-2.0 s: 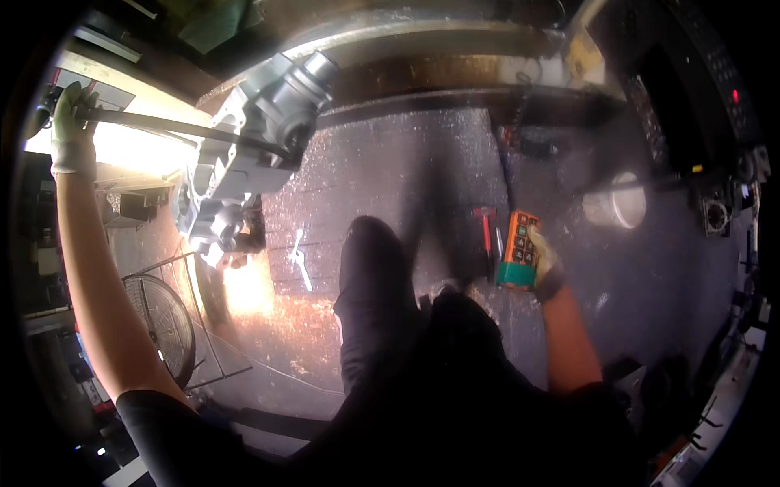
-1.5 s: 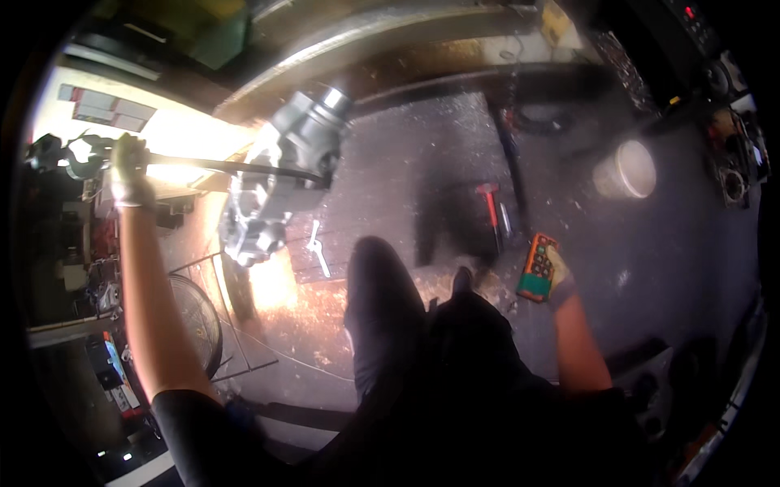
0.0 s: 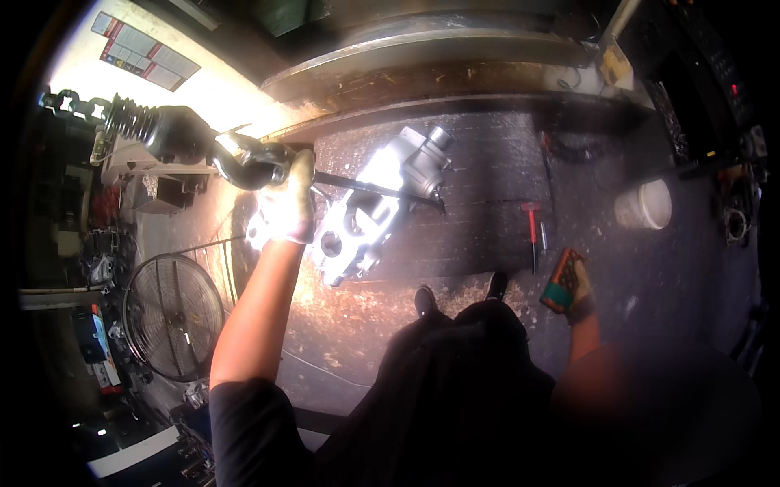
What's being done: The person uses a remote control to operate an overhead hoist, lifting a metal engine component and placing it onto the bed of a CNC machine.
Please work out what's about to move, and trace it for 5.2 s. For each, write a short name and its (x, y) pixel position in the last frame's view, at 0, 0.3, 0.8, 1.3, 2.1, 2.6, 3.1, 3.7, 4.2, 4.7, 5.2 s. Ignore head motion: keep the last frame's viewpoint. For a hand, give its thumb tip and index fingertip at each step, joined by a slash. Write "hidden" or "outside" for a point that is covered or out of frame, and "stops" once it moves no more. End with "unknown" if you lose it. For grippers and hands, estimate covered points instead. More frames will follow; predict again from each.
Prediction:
orange and green hoist remote control: (561, 280) (566, 279) (560, 291) (548, 274) (533, 213) (532, 211) (534, 206) (534, 198) stops
silver cast metal engine housing: (378, 202) (393, 196) (396, 192) (420, 216) stops
chain hoist hook with lifting rods: (253, 163) (273, 155) (276, 155) (290, 163) (301, 158) (323, 204) (338, 244) (323, 259) (358, 248) (368, 255) (374, 245)
short shiny metal cylinder sleeve: (439, 138) (451, 135) (456, 146) (444, 182) stops
left hand: (303, 159)/(290, 152) (319, 150)/(309, 142) (314, 155)/(313, 139) (314, 163)/(312, 146) (309, 167)/(310, 151) (342, 209)/(331, 198) (361, 240)/(345, 231) (361, 242)/(351, 236) (382, 236)/(371, 231) (389, 248)/(366, 237) (398, 237)/(374, 231)
right hand: (581, 260)/(568, 259) (577, 260)/(567, 259) (572, 272)/(563, 275) (552, 258)/(549, 262) (531, 201)/(531, 203) (530, 198)/(530, 198) (534, 194)/(545, 193) (480, 251)/(485, 237) (422, 237)/(430, 209) (420, 252)/(421, 227) (439, 258)/(445, 234)

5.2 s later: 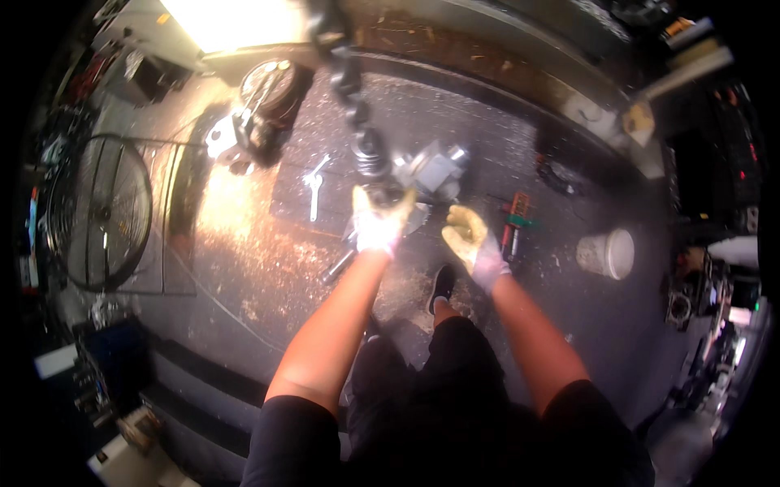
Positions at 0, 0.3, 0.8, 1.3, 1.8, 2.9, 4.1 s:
orange and green hoist remote control: (518, 209) (518, 209) (518, 209) (518, 209) (518, 209) (541, 223) (521, 304)
silver cast metal engine housing: (427, 177) (427, 177) (427, 177) (427, 177) (427, 177) (427, 177) (399, 176)
chain hoist hook with lifting rods: (383, 192) (361, 198) (356, 215) (348, 212) (355, 189) (319, 206) (308, 104)
short shiny metal cylinder sleeve: (457, 155) (457, 155) (445, 156) (489, 153) (466, 174) stops
left hand: (416, 193)/(386, 177) (396, 188)/(368, 177) (387, 197)/(365, 183) (378, 197)/(366, 182) (364, 198)/(360, 180) (346, 193)/(338, 180) (353, 105)/(346, 107)
right hand: (448, 232)/(456, 210) (481, 207)/(487, 183) (458, 165)/(449, 158) (499, 162)/(497, 151) (494, 204)/(495, 204) (560, 209)/(539, 210) (536, 284)/(521, 282)

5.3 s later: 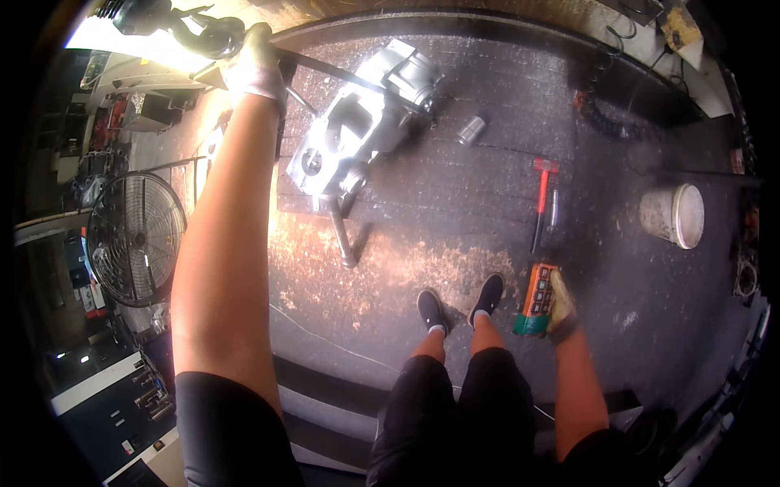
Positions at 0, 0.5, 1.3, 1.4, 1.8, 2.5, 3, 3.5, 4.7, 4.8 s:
orange and green hoist remote control: (536, 300) (538, 307) (589, 399) (575, 415) (571, 461) (644, 420) (702, 336) (716, 325) (753, 267) (754, 261)
silver cast metal engine housing: (362, 124) (380, 128) (461, 205) (462, 206) (522, 244) (617, 252) (610, 276) (614, 277) (663, 276) (662, 272)
chain hoist hook with lifting rods: (214, 37) (236, 34) (366, 115) (402, 113) (568, 203) (678, 232) (684, 293) (664, 326) (721, 338) (720, 340)
left hand: (263, 22)/(265, 33) (297, 23)/(278, 37) (436, 139)/(385, 124) (480, 158)/(419, 139) (602, 246)/(566, 218) (661, 267)/(640, 229) (687, 303)/(679, 288) (680, 297)/(669, 284) (723, 301)/(713, 300) (721, 301)/(712, 296)
right hand: (558, 272)/(539, 271) (559, 280)/(540, 281) (607, 390)/(597, 381) (599, 412)/(592, 401) (591, 460)/(585, 448) (647, 407)/(644, 401) (715, 330)/(712, 324) (727, 318)/(723, 314) (759, 259)/(755, 257) (760, 252)/(756, 251)

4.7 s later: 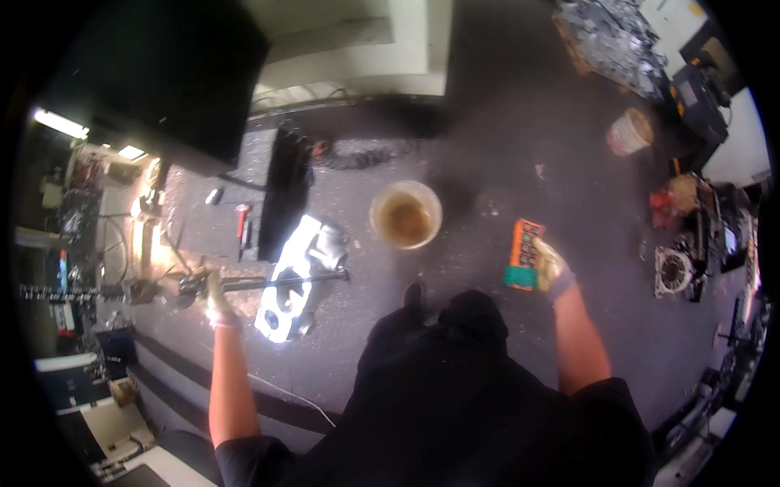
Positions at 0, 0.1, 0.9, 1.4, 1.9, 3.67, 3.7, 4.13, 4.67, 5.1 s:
orange and green hoist remote control: (524, 254) (517, 245) (534, 216) (537, 224) (540, 230) (541, 233) (542, 233) (549, 233) (558, 240) (559, 244)
silver cast metal engine housing: (296, 278) (303, 273) (340, 226) (348, 220) (350, 217) (400, 188) (402, 188) (424, 181) stops
chain hoist hook with lifting rods: (186, 290) (185, 290) (228, 244) (251, 218) (260, 216) (297, 176) (299, 176) (321, 166) (345, 167) (355, 172)
left hand: (215, 272)/(209, 270) (214, 272)/(211, 269) (260, 227)/(252, 226) (281, 206)/(275, 206) (291, 206)/(287, 206) (331, 175)/(326, 166) (333, 173)/(328, 165) (352, 167)/(348, 157) (375, 169)/(364, 158) (382, 175)/(373, 167)
right hand: (538, 239)/(524, 239) (532, 226)/(517, 227) (539, 196)/(529, 203) (542, 205)/(531, 208) (548, 205)/(535, 211) (548, 213)/(537, 221) (549, 212)/(538, 221) (556, 212)/(544, 219) (566, 222)/(554, 225) (567, 225)/(556, 230)

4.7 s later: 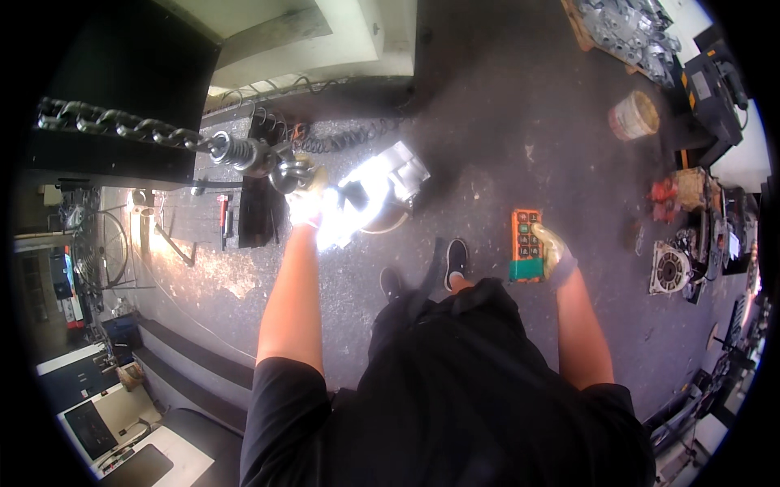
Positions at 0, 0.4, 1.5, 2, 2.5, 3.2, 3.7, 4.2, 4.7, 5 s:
orange and green hoist remote control: (526, 245) (527, 249) (527, 252) (528, 257) (535, 258) (526, 361) (544, 359) (549, 341) (564, 330) (555, 322)
silver cast metal engine housing: (369, 192) (372, 191) (384, 201) (387, 196) (378, 216) stops
chain hoist hook with lifting rods: (290, 172) (304, 174) (362, 192) (359, 179) (389, 186) (463, 193) (476, 191) (482, 197) (508, 214) (473, 225)
left hand: (321, 171)/(310, 161) (331, 175)/(322, 166) (384, 197)/(369, 176) (382, 191)/(367, 170) (410, 195)/(402, 188) (462, 205)/(464, 196) (466, 190)/(469, 175) (484, 205)/(483, 179) (519, 225)/(509, 201) (486, 234)/(479, 215)
right hand: (536, 225)/(524, 227) (538, 229)/(525, 233) (540, 233)/(527, 239) (539, 241)/(525, 244) (547, 242)/(534, 248) (547, 352)/(534, 350) (557, 342)/(548, 335) (566, 332)/(555, 327) (581, 319)/(570, 313) (570, 311)/(558, 308)

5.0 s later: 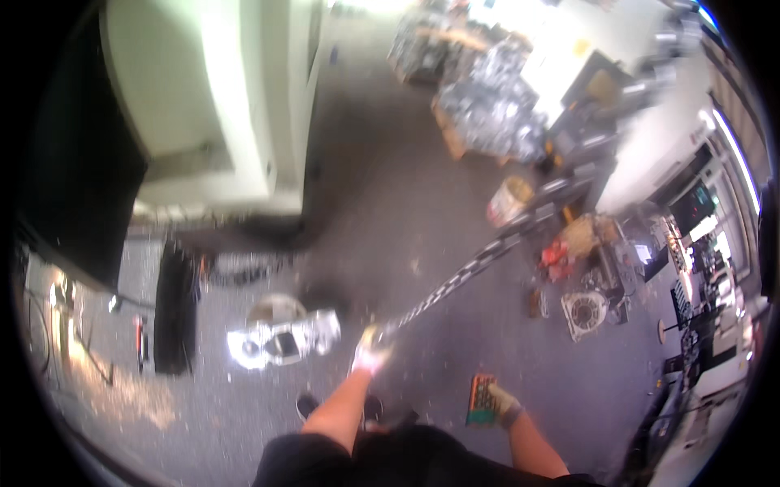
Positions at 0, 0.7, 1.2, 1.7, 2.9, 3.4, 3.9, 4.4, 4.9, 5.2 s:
orange and green hoist remote control: (481, 399) (433, 397) (332, 443) (223, 424) (118, 399) (103, 364) (84, 345) (122, 392) (148, 355) (162, 353)
chain hoist hook with lifting rods: (378, 337) (285, 389) (165, 482) hidden hidden hidden (39, 257) (74, 323) (87, 361) (88, 351)
left hand: (392, 343)/(381, 328) (304, 391)/(300, 385) (166, 478)/(161, 475) unknown
right hand: (492, 385)/(480, 387) (441, 379)/(432, 382) (315, 424)/(313, 424) (205, 410)/(210, 411) (111, 379)/(113, 385) (100, 348)/(101, 351) (82, 341)/(87, 341) (119, 386)/(124, 385) (147, 357)/(150, 355) (160, 356)/(168, 353)

